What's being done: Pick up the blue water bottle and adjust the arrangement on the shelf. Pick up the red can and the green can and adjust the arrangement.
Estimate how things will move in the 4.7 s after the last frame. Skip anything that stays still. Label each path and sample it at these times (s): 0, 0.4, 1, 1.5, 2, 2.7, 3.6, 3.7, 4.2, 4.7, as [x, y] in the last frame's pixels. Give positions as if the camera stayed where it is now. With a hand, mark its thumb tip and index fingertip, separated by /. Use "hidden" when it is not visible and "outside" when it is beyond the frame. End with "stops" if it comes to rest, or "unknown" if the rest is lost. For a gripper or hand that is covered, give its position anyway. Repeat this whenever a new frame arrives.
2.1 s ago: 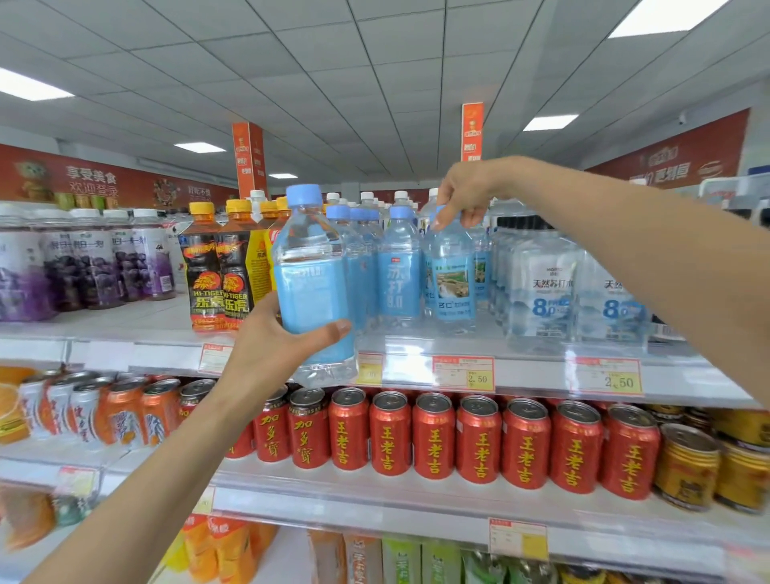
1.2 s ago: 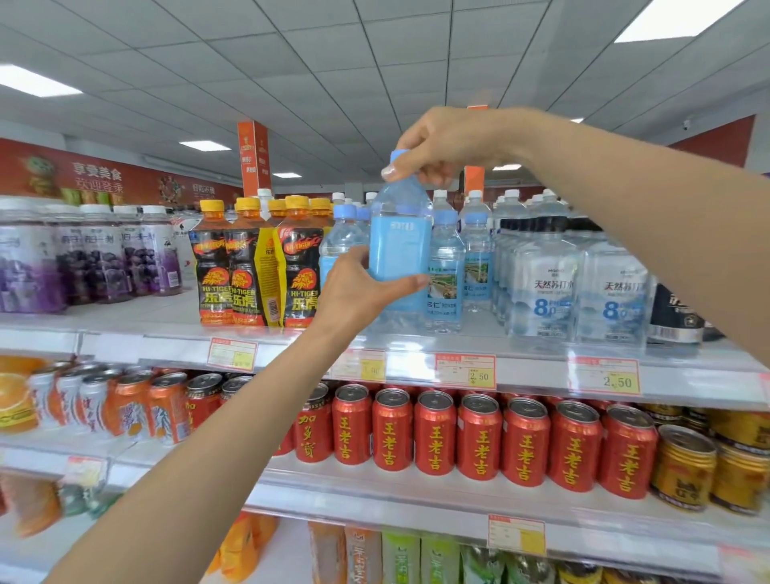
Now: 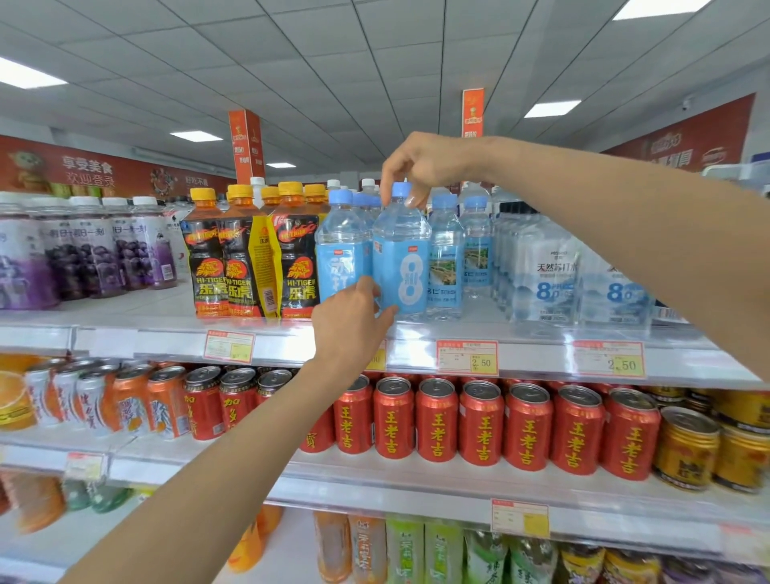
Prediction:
blue-label soda water bottle: [401, 255] [412, 237] [400, 259] [396, 261] [396, 261] [396, 261] [396, 261] [396, 261] hidden hidden
left hand: [394, 297]/[372, 285] [419, 288]/[379, 273] [395, 290]/[368, 272] [379, 316]/[374, 254] [447, 207]/[429, 156] [468, 232]/[454, 183] [400, 508]/[397, 473] [389, 564]/[383, 525] outside outside
right hand: [412, 201]/[387, 207] [393, 172]/[417, 166] [379, 206]/[403, 197] [454, 180]/[451, 183] [441, 198]/[439, 202] [455, 189]/[446, 189] [452, 506]/[436, 474] [458, 564]/[444, 532] outside outside

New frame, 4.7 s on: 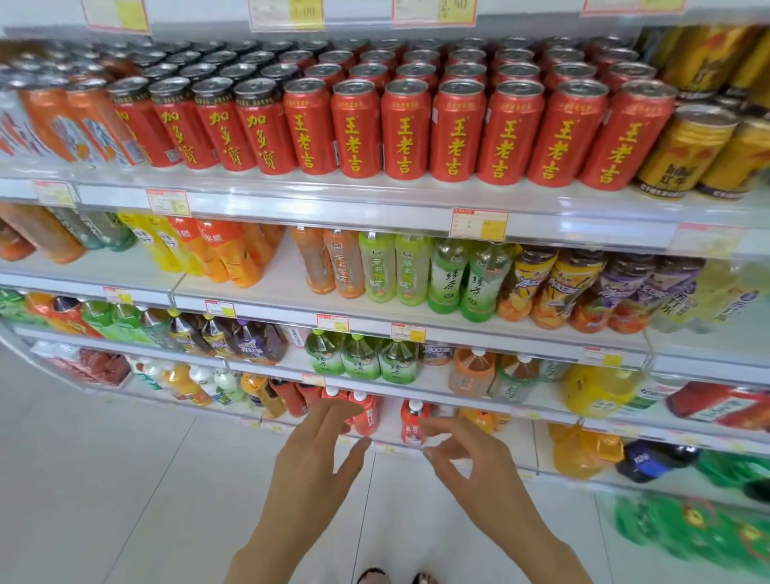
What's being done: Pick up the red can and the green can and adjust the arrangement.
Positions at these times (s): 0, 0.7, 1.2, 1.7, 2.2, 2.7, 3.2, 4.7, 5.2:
left hand: [368, 440]/[369, 413] [374, 509]/[387, 474] [503, 562]/[517, 516] outside/[680, 552] outside outside outside outside outside
right hand: [423, 451]/[414, 430] [421, 536]/[417, 507] outside/[555, 564] outside outside outside outside outside outside

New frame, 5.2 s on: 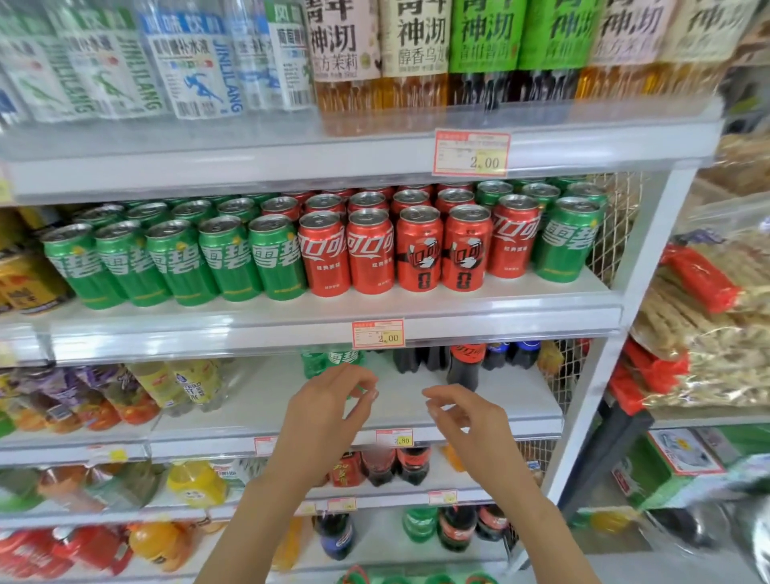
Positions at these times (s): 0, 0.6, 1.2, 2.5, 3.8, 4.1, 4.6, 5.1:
red Coca-Cola can: [513, 236] [513, 236] [509, 239] [374, 313] [150, 327] [170, 283] [266, 255] [269, 263]
green Sprite can: [278, 258] [278, 258] [278, 258] [278, 258] [263, 264] [241, 260] [325, 299] [366, 281]
left hand: [371, 391]/[378, 388] [403, 328]/[406, 317] [387, 313]/[393, 305] [402, 338]/[364, 291] [192, 339]/[153, 310] [209, 294]/[168, 270] [297, 272]/[247, 251] [302, 286]/[247, 267]
right hand: [430, 408]/[420, 396] [509, 227]/[524, 196] [486, 232]/[515, 190] [357, 317]/[363, 260] [243, 265]/[265, 218] [235, 259]/[259, 207] [336, 303]/[352, 250] [380, 284]/[398, 230]

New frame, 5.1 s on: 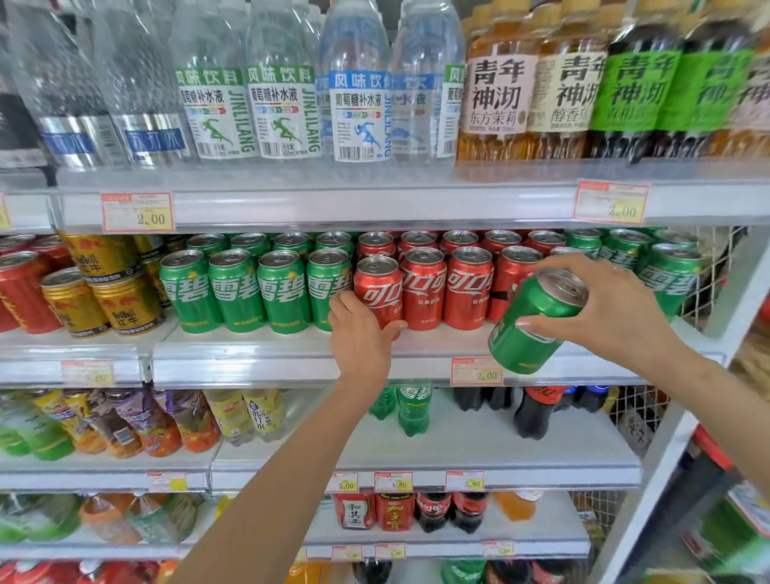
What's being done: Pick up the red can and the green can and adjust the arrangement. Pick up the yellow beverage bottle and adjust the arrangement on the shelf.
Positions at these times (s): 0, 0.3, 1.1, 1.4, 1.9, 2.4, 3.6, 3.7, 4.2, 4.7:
green Sprite can: [537, 321] [611, 310] [625, 281] [623, 281] [627, 275] stops
pink-label jasmine tea bottle: [496, 94] [496, 94] [496, 94] [496, 94] [496, 94] [496, 94] [484, 112] [485, 109] outside [495, 82]
left hand: [403, 319]/[351, 298] [392, 319]/[350, 305] [393, 325]/[375, 318] [387, 331]/[375, 320] [417, 340]/[417, 324] [509, 318]/[511, 314] [548, 13]/[500, 9] [545, 5]/[499, 12] outside outside
right hand: [518, 322]/[531, 271] [582, 307]/[600, 262] [589, 281]/[597, 241] [601, 287]/[590, 237] [601, 282]/[592, 235] [591, 276]/[580, 268] [559, 5]/outside [554, 6]/outside [555, 2]/outside [546, 5]/[577, 24]

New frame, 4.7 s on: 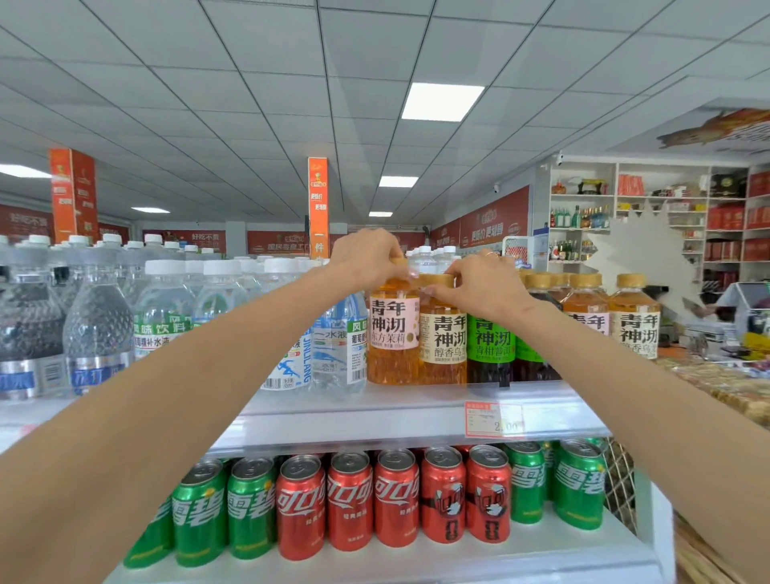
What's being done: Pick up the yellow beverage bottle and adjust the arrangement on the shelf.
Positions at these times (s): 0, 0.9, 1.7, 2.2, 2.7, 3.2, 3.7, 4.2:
pink-label jasmine tea bottle: [393, 323] [397, 339] stops
cream-label yellow oolong tea bottle: [443, 334] [402, 225] [309, 302] [341, 301] [378, 337] [375, 447] [445, 518] [457, 540]
cream-label yellow oolong tea bottle: hidden [434, 329] [431, 326] [448, 247] [477, 279] [564, 439] [583, 490] [567, 496]
left hand: [420, 271]/[404, 267] [428, 234]/[406, 225] [333, 315]/[318, 292] [360, 309]/[348, 288] [395, 353]/[384, 320] [404, 478]/[377, 421] [470, 558]/[439, 469] [485, 581]/[450, 487]
right hand: [418, 283]/[446, 287] [419, 144]/[423, 179] [410, 284]/[441, 276] [436, 189]/[471, 192] [461, 212]/[490, 225] [544, 365]/[577, 376] [583, 455]/[602, 448] [557, 446]/[574, 444]

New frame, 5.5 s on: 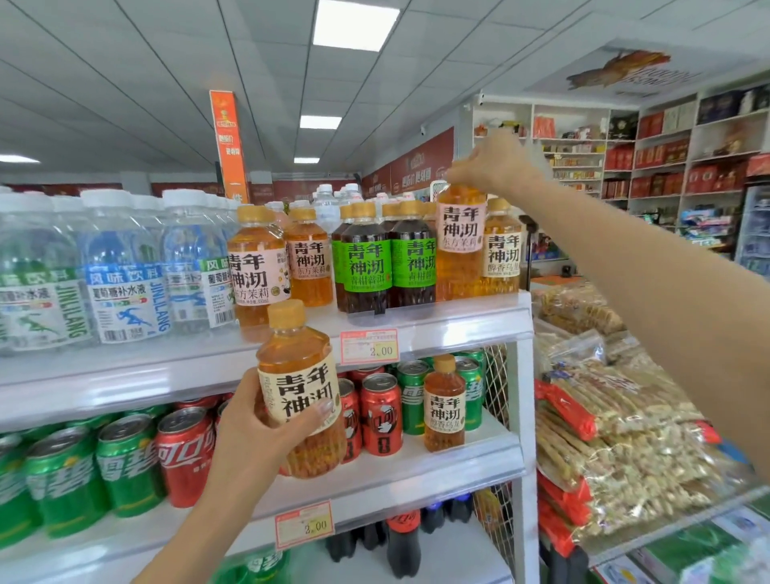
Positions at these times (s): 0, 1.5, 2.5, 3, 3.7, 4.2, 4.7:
cream-label yellow oolong tea bottle: [301, 390] [234, 412] [352, 342] [331, 334] [245, 334] [253, 326] [378, 242]
pink-label jasmine tea bottle: [461, 235] [310, 250] [310, 250] [310, 250] [310, 250] hidden hidden
pink-label jasmine tea bottle: hidden [457, 255] [469, 250] [477, 162] [315, 225] [314, 268] [300, 243]
left hand: [330, 407]/[299, 377] [251, 458]/[236, 384] [383, 364]/[349, 322] [363, 340]/[328, 316] [276, 345]/[243, 320] [282, 332]/[254, 306] [408, 253]/[377, 225]
right hand: [449, 176]/[463, 179] [313, 176]/[337, 181] [458, 217]/[473, 213] [468, 112]/[492, 107] [301, 157]/[322, 158] [296, 222]/[319, 217] [368, 185]/[357, 196]

